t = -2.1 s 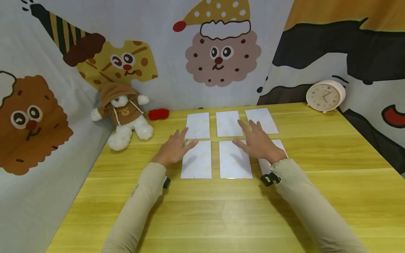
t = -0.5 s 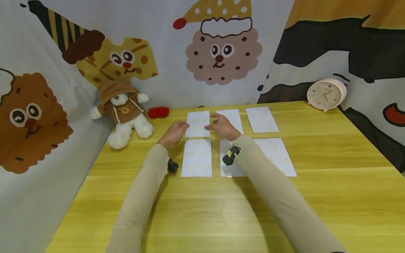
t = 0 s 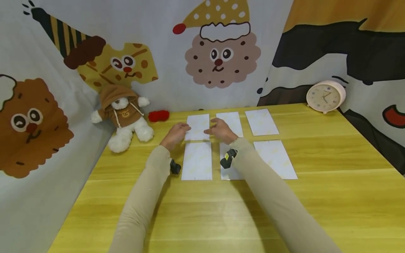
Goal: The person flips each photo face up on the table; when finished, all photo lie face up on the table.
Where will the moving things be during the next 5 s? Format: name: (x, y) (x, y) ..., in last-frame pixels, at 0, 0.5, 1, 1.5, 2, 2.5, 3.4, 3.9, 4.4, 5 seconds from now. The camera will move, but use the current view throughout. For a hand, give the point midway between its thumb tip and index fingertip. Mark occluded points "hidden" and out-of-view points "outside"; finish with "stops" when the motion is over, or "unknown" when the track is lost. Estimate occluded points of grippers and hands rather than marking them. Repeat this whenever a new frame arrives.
orange sunset photo: (197, 127) (197, 125) (197, 121) (199, 117) (198, 117) (195, 117) (194, 115) (194, 115) (197, 121) (194, 122)
left hand: (190, 126) (191, 124) (189, 123) (186, 122) (191, 119) (193, 118) (193, 107) (184, 107) (185, 116) (182, 123)
right hand: (208, 126) (207, 121) (206, 118) (210, 115) (208, 116) (202, 118) (205, 118) (208, 120) (211, 119) (206, 119)

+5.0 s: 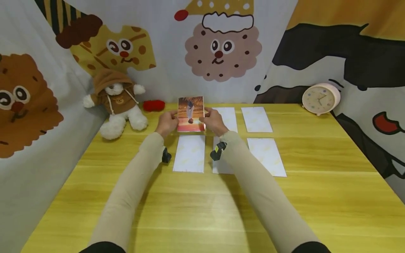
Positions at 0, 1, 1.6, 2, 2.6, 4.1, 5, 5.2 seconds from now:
motorcycle photo: (226, 119) (226, 119) (226, 119) (226, 119) (223, 120) (223, 112) stops
left hand: (178, 115) (179, 119) (192, 105) (207, 107) (212, 111) (206, 110) (209, 110) (210, 109)
right hand: (203, 113) (201, 121) (215, 105) (237, 109) (237, 115) (243, 112) stops

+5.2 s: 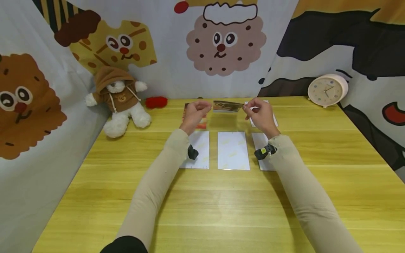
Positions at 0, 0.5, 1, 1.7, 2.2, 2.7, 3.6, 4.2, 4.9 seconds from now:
left hand: (213, 105) (215, 103) (215, 102) (217, 111) (216, 113) (218, 115) (221, 110) (246, 104) (253, 107)
right hand: (246, 108) (246, 104) (243, 103) (241, 106) (238, 109) (238, 113) (241, 110) (281, 109) (275, 114)

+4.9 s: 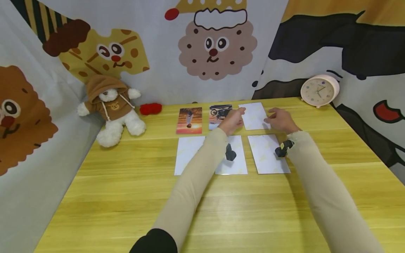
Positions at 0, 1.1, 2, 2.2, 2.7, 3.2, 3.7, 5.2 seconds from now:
green foliage photo: (255, 116) (255, 111) (258, 108) (256, 108) (259, 104) (258, 101) (256, 103) (253, 116)
right hand: (269, 116) (275, 105) (285, 96) (286, 95) (288, 94) (276, 98) (270, 100) (263, 107)

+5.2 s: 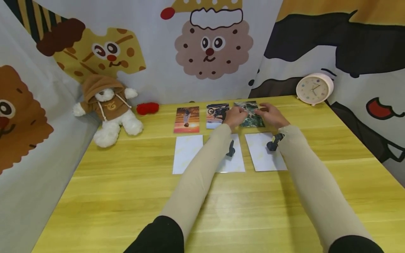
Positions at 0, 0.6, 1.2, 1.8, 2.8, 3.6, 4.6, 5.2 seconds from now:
left hand: (249, 113) (249, 110) (218, 102) (180, 140) (174, 149) (170, 147) stops
right hand: (259, 106) (259, 107) (255, 107) (214, 137) (198, 157) (201, 151) stops

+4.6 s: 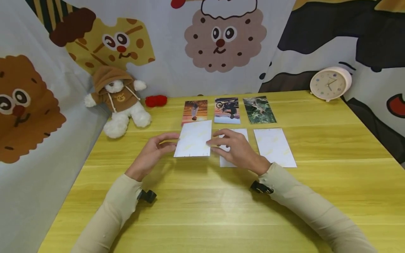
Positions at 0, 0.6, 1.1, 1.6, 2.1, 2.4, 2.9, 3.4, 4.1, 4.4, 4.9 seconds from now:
photo of person in Japanese garden: (194, 139) (194, 140) (193, 135) (198, 126) (196, 129) (195, 130) (194, 137) (195, 145) stops
left hand: (178, 140) (178, 140) (174, 131) (178, 132) (181, 133) (180, 133) (180, 138) (181, 143) (181, 142) (180, 144) (183, 141)
right hand: (210, 147) (211, 144) (212, 136) (217, 108) (212, 113) (210, 115) (207, 131) (205, 139) (203, 144) stops

